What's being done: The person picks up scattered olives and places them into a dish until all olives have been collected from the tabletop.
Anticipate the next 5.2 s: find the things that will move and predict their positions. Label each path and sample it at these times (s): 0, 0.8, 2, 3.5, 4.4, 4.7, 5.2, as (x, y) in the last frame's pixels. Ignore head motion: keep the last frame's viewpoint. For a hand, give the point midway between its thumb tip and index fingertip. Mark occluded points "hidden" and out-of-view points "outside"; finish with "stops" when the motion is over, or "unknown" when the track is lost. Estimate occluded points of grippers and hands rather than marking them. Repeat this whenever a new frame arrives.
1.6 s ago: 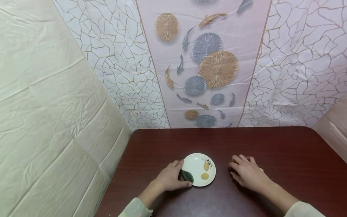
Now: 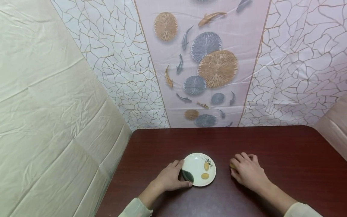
yellow olive: (232, 165) (225, 165) (217, 166) (206, 168) (202, 170) stops
right hand: (234, 166) (227, 166) (219, 167) (209, 169) (205, 170) stops

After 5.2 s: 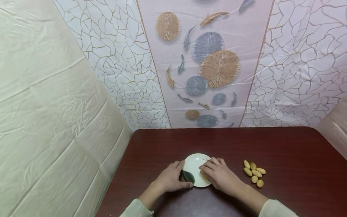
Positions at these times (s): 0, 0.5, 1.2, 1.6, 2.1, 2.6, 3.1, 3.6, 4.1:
right hand: (204, 171) (204, 170) (204, 170) (204, 169) (204, 170) (205, 170) (207, 172) (211, 171) (217, 171)

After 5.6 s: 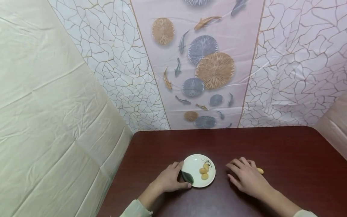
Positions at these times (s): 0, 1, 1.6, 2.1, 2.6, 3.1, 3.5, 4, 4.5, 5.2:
right hand: (229, 170) (233, 170) (237, 172) (238, 171) (239, 171) (241, 171) (243, 171) (243, 168) (244, 169) (239, 171)

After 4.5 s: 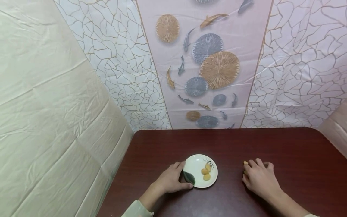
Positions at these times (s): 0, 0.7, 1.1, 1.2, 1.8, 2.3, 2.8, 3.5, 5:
yellow olive: hidden (240, 172) (236, 171) (234, 171) (228, 174) (221, 173) (217, 174) (212, 175) (211, 175)
right hand: (247, 171) (242, 172) (236, 172) (235, 172) (226, 174) (221, 174) (217, 175) (214, 176) (214, 177)

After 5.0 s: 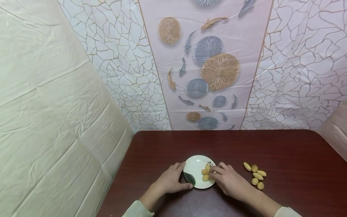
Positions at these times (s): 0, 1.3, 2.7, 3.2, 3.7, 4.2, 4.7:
right hand: (214, 178) (227, 177) (249, 179) (249, 178) (251, 185) (252, 186) (255, 186)

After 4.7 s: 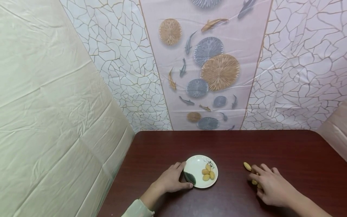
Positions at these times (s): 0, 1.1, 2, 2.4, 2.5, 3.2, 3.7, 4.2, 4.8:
yellow olive: (254, 182) (254, 182) (249, 181) (243, 179) (242, 179) (232, 177) (224, 176) (218, 176) (210, 179)
right hand: (255, 186) (255, 182) (250, 182) (244, 181) (243, 181) (233, 179) (226, 177) (219, 178) (213, 180)

